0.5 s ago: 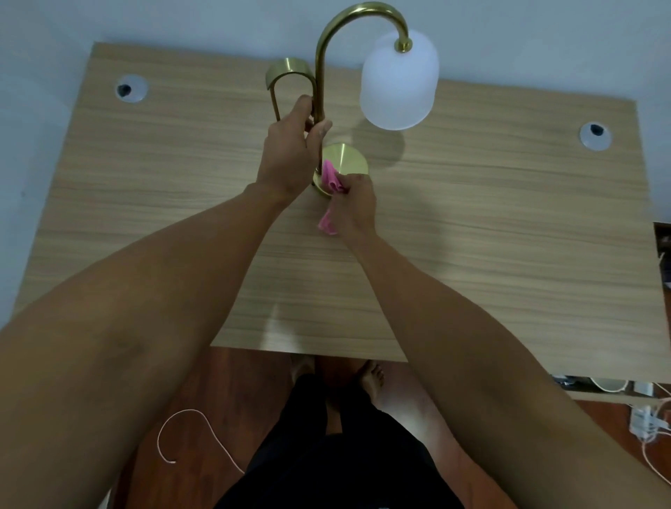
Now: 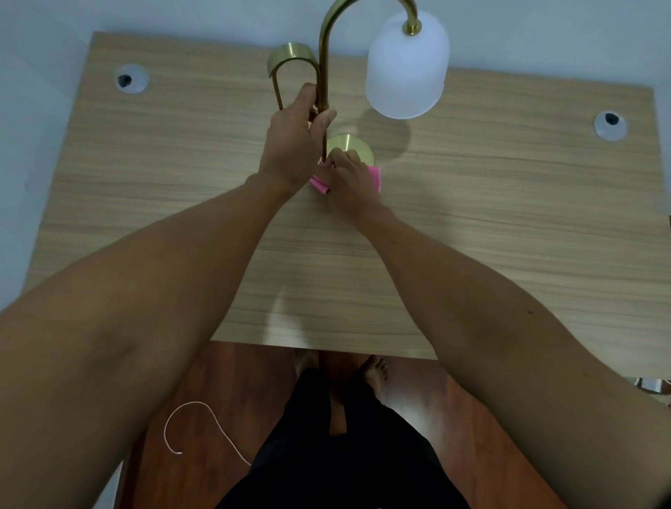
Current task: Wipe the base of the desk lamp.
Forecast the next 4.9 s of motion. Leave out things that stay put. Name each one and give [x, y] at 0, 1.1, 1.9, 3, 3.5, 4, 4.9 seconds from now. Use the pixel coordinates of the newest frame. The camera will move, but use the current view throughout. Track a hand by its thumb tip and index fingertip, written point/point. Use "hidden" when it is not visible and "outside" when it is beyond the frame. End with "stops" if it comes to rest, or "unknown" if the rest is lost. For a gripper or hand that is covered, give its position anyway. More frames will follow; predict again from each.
pink cloth: [346, 180] [356, 172] [359, 166] [352, 184] [390, 178] [346, 190] [377, 169]
left hand: [328, 105]/[320, 104] [329, 106]/[320, 109] [326, 106]/[319, 107] [328, 105]/[320, 103] [328, 106]/[322, 97] [327, 105]/[319, 93] [327, 105]/[318, 90]
right hand: [332, 179]/[320, 171] [368, 190]/[357, 177] [359, 170]/[357, 166] [334, 197]/[328, 188] [393, 185]/[386, 179] [346, 180]/[342, 193] [382, 164]/[374, 159]

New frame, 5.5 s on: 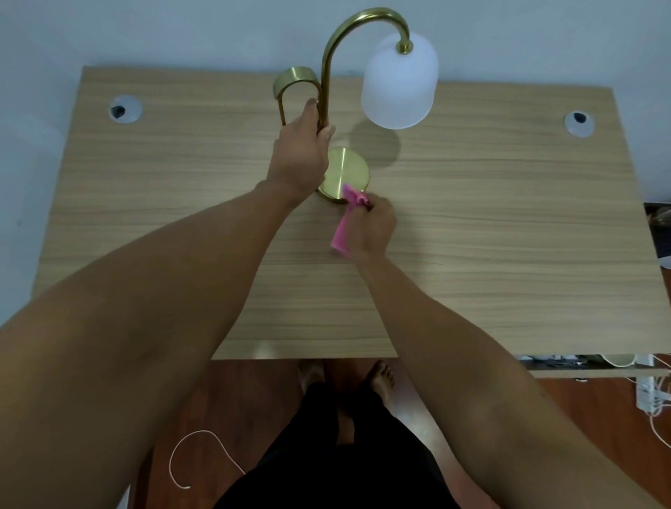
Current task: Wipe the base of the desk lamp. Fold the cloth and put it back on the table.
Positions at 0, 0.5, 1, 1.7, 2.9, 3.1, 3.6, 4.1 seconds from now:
pink cloth: [348, 215] [326, 208] [375, 220] [418, 218] [521, 258] [519, 260] [542, 280] [533, 303]
left hand: [327, 121]/[317, 111] [327, 121]/[317, 112] [327, 122]/[320, 111] [386, 197]/[384, 201] [500, 244]/[504, 243] [480, 243]/[489, 243] [501, 257]/[504, 256] [496, 275]/[497, 277]
right hand: [358, 201]/[350, 196] [320, 206]/[316, 194] [337, 211]/[339, 207] [433, 195]/[426, 195] [534, 221]/[531, 229] [544, 216]/[530, 230] [584, 250]/[570, 252] [571, 278]/[563, 282]

